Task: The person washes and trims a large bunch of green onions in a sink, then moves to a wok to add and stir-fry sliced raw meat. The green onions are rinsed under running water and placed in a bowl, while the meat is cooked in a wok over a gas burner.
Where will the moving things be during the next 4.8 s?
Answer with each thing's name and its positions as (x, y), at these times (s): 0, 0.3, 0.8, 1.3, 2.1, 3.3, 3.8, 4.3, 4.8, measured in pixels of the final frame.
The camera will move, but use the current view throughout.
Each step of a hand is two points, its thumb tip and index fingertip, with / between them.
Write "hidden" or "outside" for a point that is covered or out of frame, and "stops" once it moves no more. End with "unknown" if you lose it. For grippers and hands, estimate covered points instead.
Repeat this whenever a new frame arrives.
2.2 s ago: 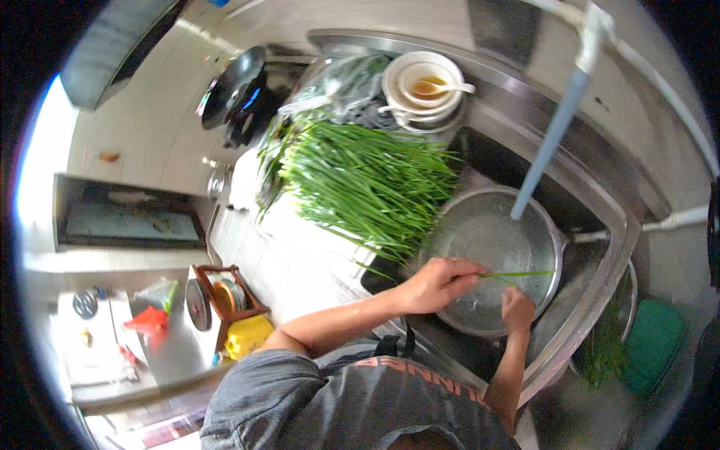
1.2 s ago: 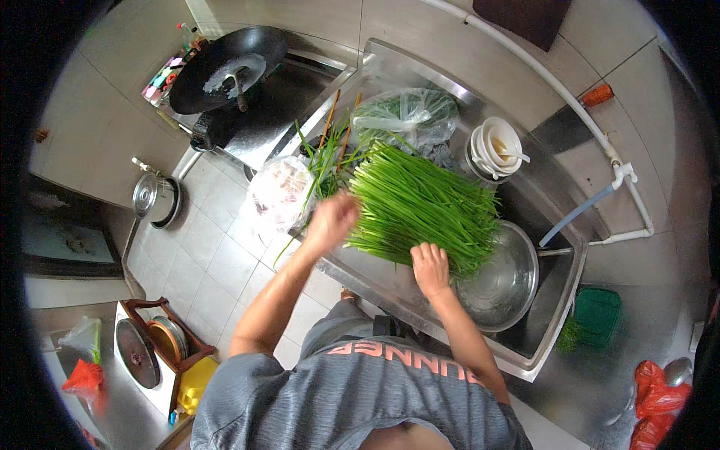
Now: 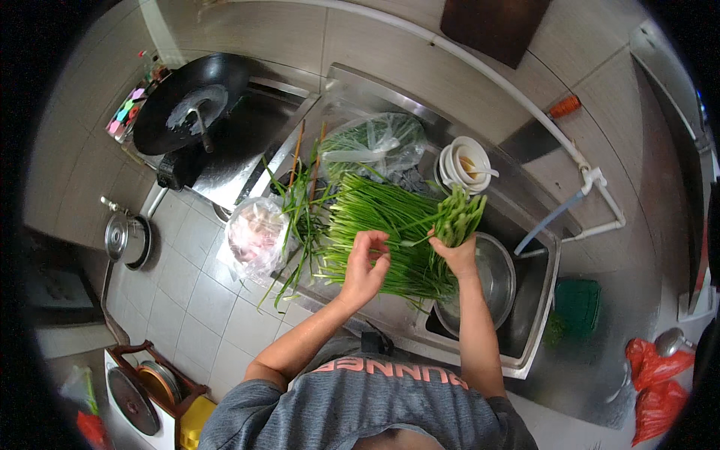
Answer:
bunch of green onions: (452, 228) (513, 240) (521, 280) (509, 291) (513, 291) (454, 297) (463, 295) (455, 298) (462, 293)
left hand: (392, 261)/(388, 228) (393, 286)/(391, 246) (505, 282)/(503, 264) (346, 213)/(344, 200) (523, 287)/(517, 264) (458, 277)/(441, 268) (459, 273)/(457, 257) (444, 277)/(440, 265) (463, 273)/(449, 262)
right hand: (433, 237)/(440, 225) (498, 247)/(506, 221) (516, 281)/(513, 260) (511, 292)/(495, 271) (520, 273)/(520, 271) (476, 290)/(467, 296) (481, 298)/(478, 297) (481, 301)/(473, 302) (476, 293)/(474, 294)

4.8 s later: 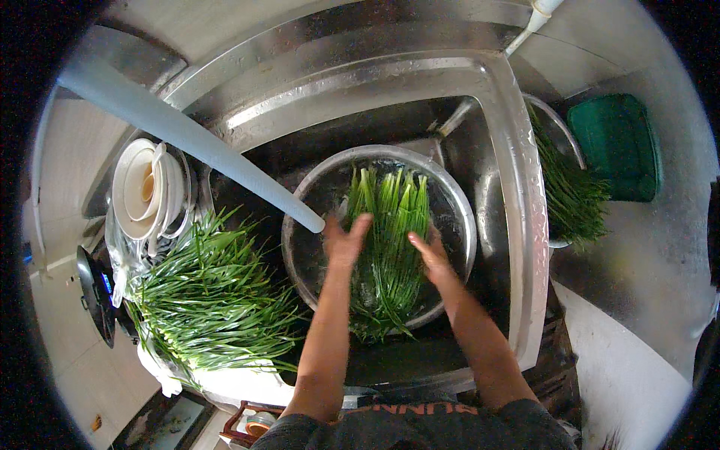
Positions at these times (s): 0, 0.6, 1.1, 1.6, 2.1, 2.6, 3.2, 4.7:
bunch of green onions: (387, 247) (388, 244) (409, 244) (379, 303) (373, 322) (469, 316) (513, 316) (386, 303)
left hand: (367, 221)/(345, 214) (379, 217)/(364, 230) (358, 242)/(396, 233) (379, 334)/(377, 290) (368, 321)/(371, 285) (386, 346)/(376, 307) (319, 333)/(312, 317) (330, 293)/(369, 285)
right hand: (408, 237)/(417, 227) (412, 215)/(406, 216) (440, 265)/(435, 237) (403, 315)/(420, 282) (397, 345)/(401, 300) (472, 329)/(464, 255) (607, 320)/(600, 236) (456, 294)/(431, 262)

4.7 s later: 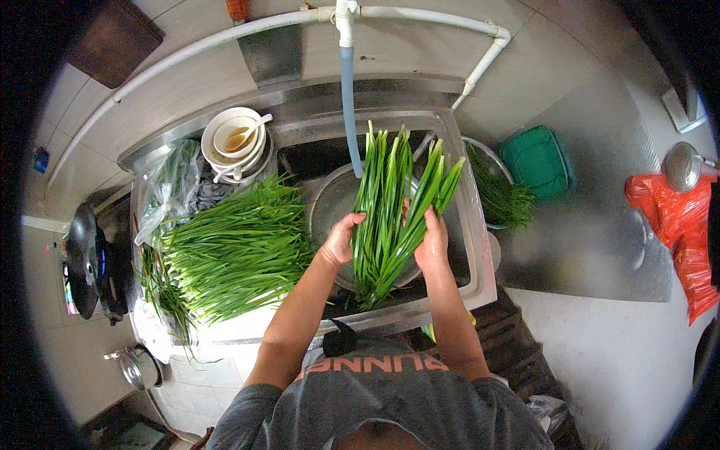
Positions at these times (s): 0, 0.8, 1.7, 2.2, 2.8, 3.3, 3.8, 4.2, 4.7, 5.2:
bunch of green onions: (394, 219) (461, 194) (482, 190) hidden hidden hidden hidden hidden hidden hidden
left hand: (362, 213)/(382, 214) (422, 242)/(421, 202) (354, 274)/(358, 264) (331, 293)/(332, 282) (220, 329)/(224, 319) (217, 321)/(217, 313) (216, 303)/(215, 295) (196, 295)/(200, 295) (166, 320)/(158, 308) (215, 334)/(212, 324)
right hand: (431, 203)/(416, 196) (447, 196)/(453, 187) (471, 199)/(483, 180) (454, 167)/(454, 156) (250, 309)/(218, 271) (237, 289)/(232, 284) (233, 283)/(227, 277) (236, 316)/(224, 301) (251, 313)/(218, 278) (256, 309)/(242, 292)

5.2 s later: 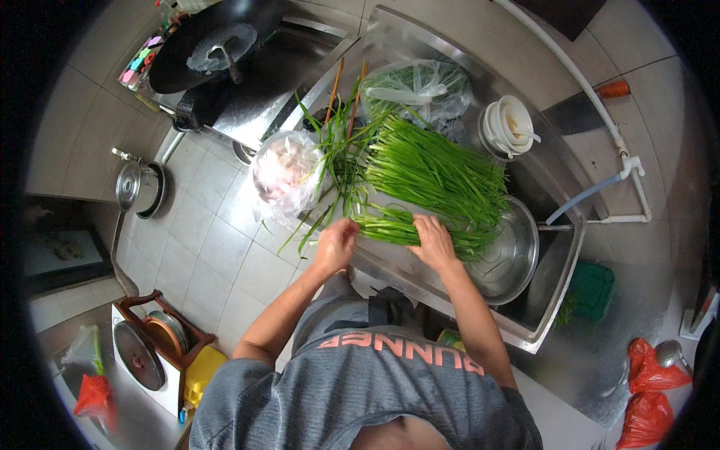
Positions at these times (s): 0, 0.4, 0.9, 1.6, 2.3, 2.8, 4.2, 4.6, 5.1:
bunch of green onions: (419, 232) (421, 235) (474, 210) (475, 203) (477, 205) (475, 213) (476, 208) (481, 210) (470, 212)
left hand: (352, 237)/(358, 226) (347, 207)/(356, 194) (422, 221)/(424, 200) (437, 175)/(437, 167) (449, 214)/(451, 199) (462, 202)/(454, 183) (452, 201)/(450, 201) (445, 203)/(441, 205) (448, 193)/(441, 198)
right hand: (409, 245)/(416, 224) (415, 242)/(420, 222) (473, 215)/(462, 191) (483, 208)/(455, 177) (494, 209)/(460, 199) (495, 203)/(457, 194) (492, 213)/(452, 180) (497, 208)/(455, 179) (482, 191)/(451, 190)

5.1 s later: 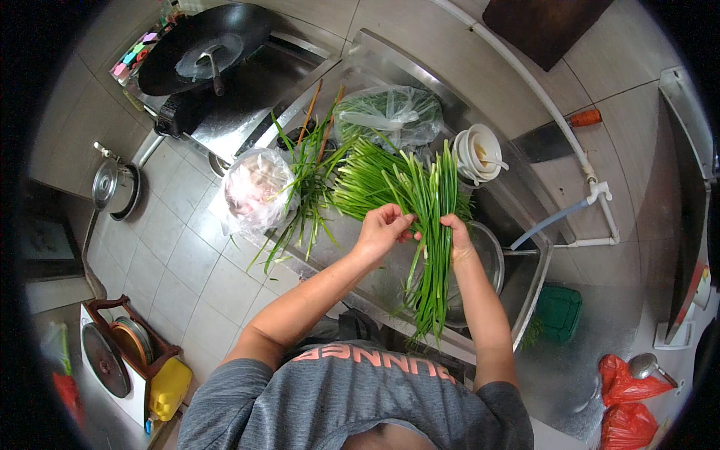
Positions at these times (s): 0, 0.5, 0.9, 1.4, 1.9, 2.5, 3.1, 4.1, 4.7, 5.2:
bunch of green onions: (433, 236) (434, 234) (438, 237) (426, 237) (444, 237) (428, 238) (411, 235) (414, 237) (399, 235) (405, 233)
left hand: (412, 218)/(405, 223) (399, 228)/(396, 234) (398, 225)/(391, 219) (403, 226)/(396, 215) (380, 202)/(385, 196) (365, 213)/(367, 201) (375, 209)/(369, 206) (387, 216)/(383, 215) (384, 212)/(378, 214) (368, 221)/(367, 223)
right hand: (445, 217)/(415, 215) (443, 224)/(415, 218) (449, 229)/(421, 222) (425, 240)/(414, 217) (457, 242)/(423, 221) (445, 232)/(411, 221) (419, 241)/(399, 215) (422, 227)/(401, 219) (399, 232)/(393, 215) (409, 224)/(396, 211)

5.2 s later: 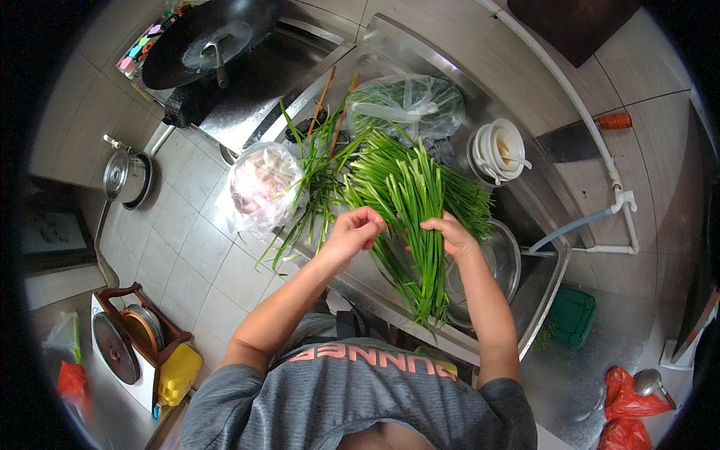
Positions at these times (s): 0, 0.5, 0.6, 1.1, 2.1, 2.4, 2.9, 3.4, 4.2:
left hand: (381, 222)/(380, 224) (395, 204)/(396, 207) (397, 203)/(397, 207) (397, 201)/(396, 205) (387, 200)/(386, 205) (380, 197)/(382, 200) (391, 193)/(386, 190) (354, 148)/(351, 145) (384, 192)/(381, 182)
right hand: (424, 225)/(411, 209) (413, 224)/(409, 209) (415, 222)/(411, 210) (409, 225)/(405, 212) (424, 223)/(415, 207) (418, 224)/(413, 208) (418, 225)/(411, 207) (415, 220)/(411, 205) (406, 232)/(406, 212)

